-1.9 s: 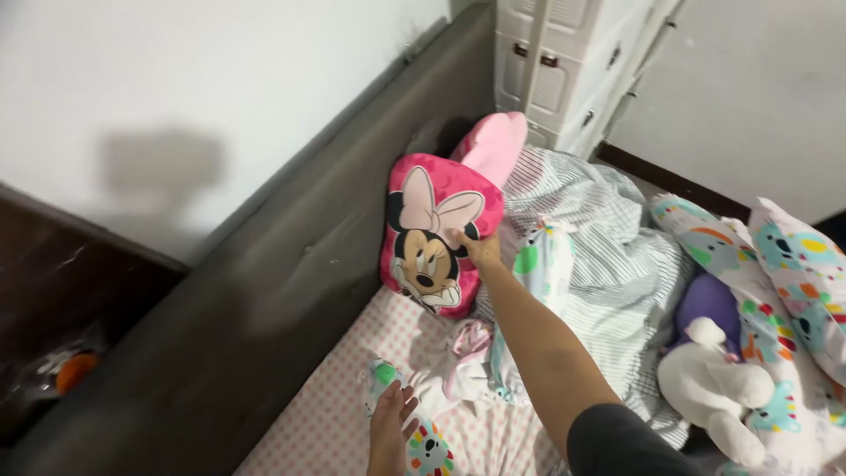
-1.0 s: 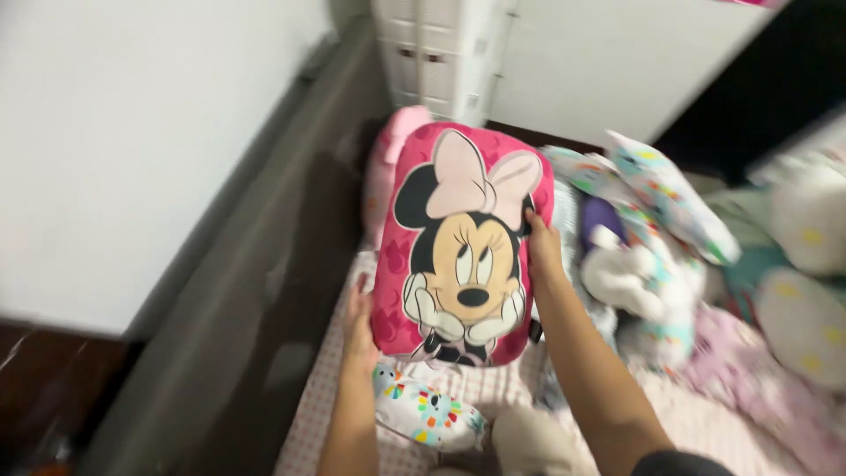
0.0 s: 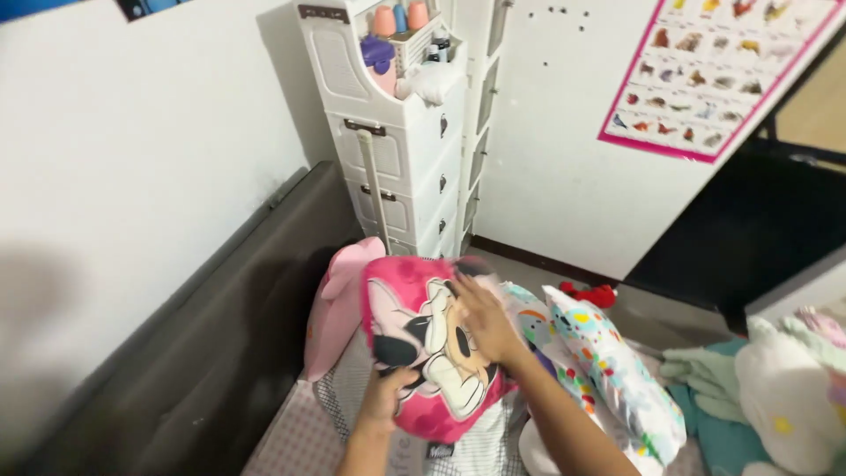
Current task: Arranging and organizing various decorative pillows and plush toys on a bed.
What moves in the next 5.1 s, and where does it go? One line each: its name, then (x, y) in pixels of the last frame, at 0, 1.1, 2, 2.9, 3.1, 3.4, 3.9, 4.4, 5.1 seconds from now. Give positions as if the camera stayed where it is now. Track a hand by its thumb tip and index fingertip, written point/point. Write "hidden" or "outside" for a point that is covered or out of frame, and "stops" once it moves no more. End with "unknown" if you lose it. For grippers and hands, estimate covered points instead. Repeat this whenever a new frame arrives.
pink Minnie Mouse pillow: (434, 344) (436, 300) (449, 298) (464, 328) (432, 302) (483, 279) (520, 309) (424, 311) outside
left hand: (418, 376)/(422, 348) (421, 330)/(422, 305) (394, 285)/(390, 278) (408, 317)/(419, 304) (384, 307)/(395, 291) (497, 321)/(493, 306) (432, 273)/(423, 256) (347, 335)/(336, 319) outside
right hand: (460, 317)/(454, 287) (451, 335)/(446, 285) (458, 344)/(455, 326) (489, 251)/(473, 219) (484, 338)/(479, 343) (521, 298)/(497, 300) (543, 287)/(524, 284) (513, 286)/(493, 289) outside

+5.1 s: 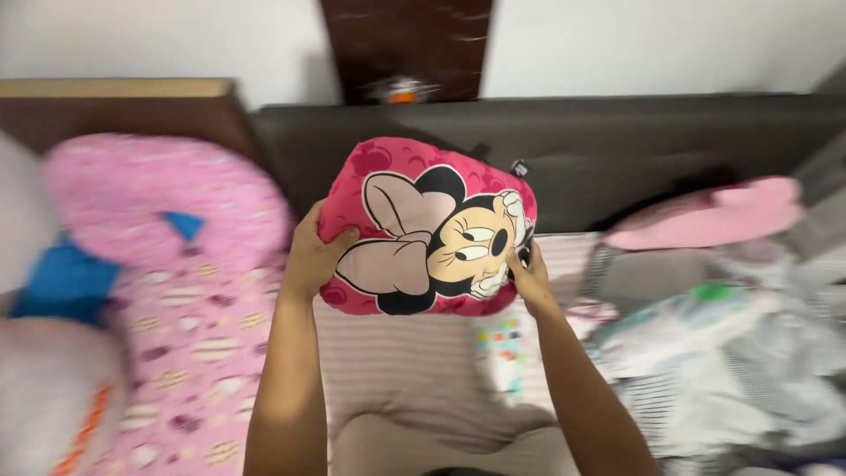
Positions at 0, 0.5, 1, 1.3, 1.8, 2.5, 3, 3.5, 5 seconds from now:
pink Minnie Mouse pillow: (426, 230) (199, 314) (147, 269) (99, 242) (2, 250) outside (10, 257) (8, 265) hidden
pink bunny-shaped pillow: (707, 217) (707, 217) hidden hidden hidden hidden hidden hidden (670, 254)
left hand: (359, 231)/(351, 203) (154, 311)/(135, 280) (83, 244)/(60, 216) (23, 203)/(1, 180) outside outside (67, 272)/(62, 248) (106, 277)/(94, 254) unknown
right hand: (510, 249)/(521, 235) (354, 288)/(356, 277) (279, 260)/(274, 278) (231, 258)/(227, 274) (130, 258)/(148, 270) (102, 261)/(110, 277) (99, 259)/(124, 257) (167, 269)/(171, 272) (635, 226)/(630, 247)

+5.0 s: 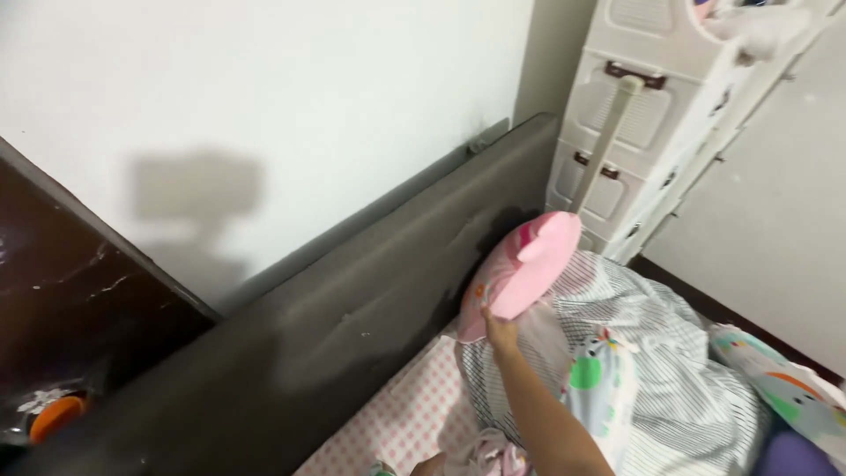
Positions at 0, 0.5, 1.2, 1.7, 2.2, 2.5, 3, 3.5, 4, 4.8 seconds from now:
pink bunny-shaped pillow: (521, 272) (515, 275) (469, 384) (596, 446) (692, 454) (609, 434) (639, 417) (720, 407) outside (788, 384)
right hand: (482, 306)/(492, 322) (508, 300)/(512, 309) outside outside outside/(820, 271) (752, 389)/(723, 371) (721, 405)/(685, 382) (817, 466)/(775, 440) (721, 465)/(742, 370) (764, 435)/(747, 442)

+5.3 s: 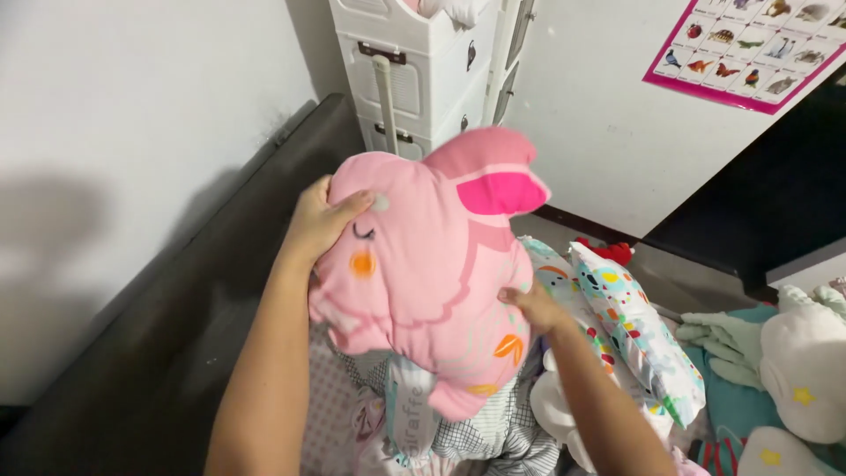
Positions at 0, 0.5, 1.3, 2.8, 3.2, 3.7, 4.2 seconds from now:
pink bunny-shaped pillow: (430, 271) (467, 261) (346, 386) outside outside outside outside
left hand: (371, 207)/(366, 188) (435, 430)/(443, 404) (252, 430)/(243, 415) outside outside outside outside
right hand: (499, 298)/(501, 264) (509, 279)/(495, 270) (398, 362)/(398, 358) outside outside outside outside

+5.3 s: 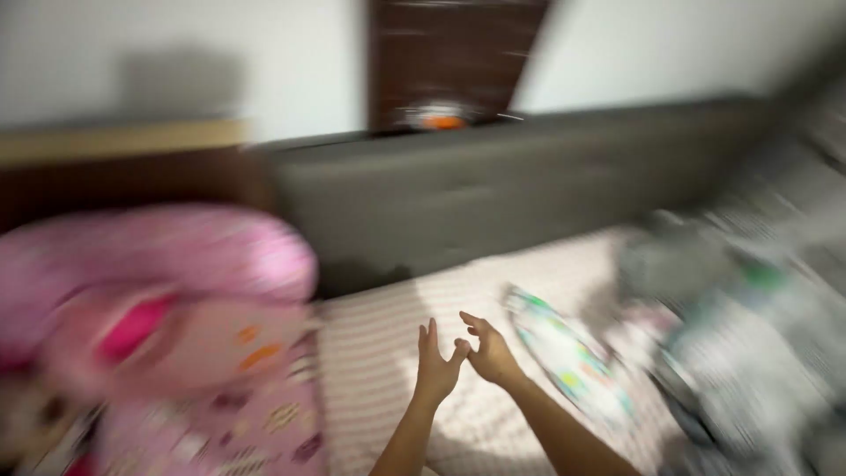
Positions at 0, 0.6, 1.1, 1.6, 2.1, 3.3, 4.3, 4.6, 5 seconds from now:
purple and white Kuromi plush: outside outside outside outside outside outside (834, 392) (802, 373) (791, 393)
left hand: (464, 347)/(428, 323) outside/(703, 452) (804, 434)/(758, 434) (836, 439)/(790, 440) (836, 459)/(804, 449) (811, 447)/(796, 435) (822, 403)/(814, 385) (762, 386)/(766, 383) (726, 400)/(742, 393)
right hand: (460, 345)/(465, 315) outside outside outside outside outside outside outside outside

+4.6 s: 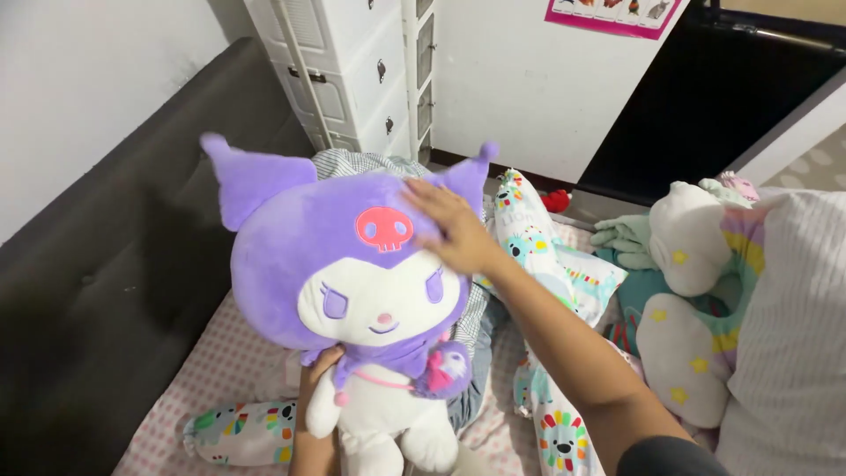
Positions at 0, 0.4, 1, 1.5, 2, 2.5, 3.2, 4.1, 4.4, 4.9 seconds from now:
purple and white Kuromi plush: (360, 297) (379, 306) (409, 318) (444, 300) (462, 272) (466, 263) (436, 331) (419, 343) (427, 317) (428, 341)
left hand: (333, 349)/(340, 337) (339, 372)/(346, 351) (382, 218)/(361, 160) (347, 277)/(333, 263) (347, 271)/(329, 258) (354, 304)/(351, 298) (420, 312)/(409, 282) (425, 311)/(407, 273) (428, 291)/(394, 264) (415, 254)/(397, 233)
right hand: (412, 248)/(404, 211) (463, 193)/(461, 187) (461, 301)/(457, 308) (523, 282)/(519, 288) (551, 262)/(543, 267) (554, 274)/(538, 273) (490, 299)/(483, 290) (423, 270)/(418, 254) (456, 312)/(458, 282) (466, 320)/(459, 306)

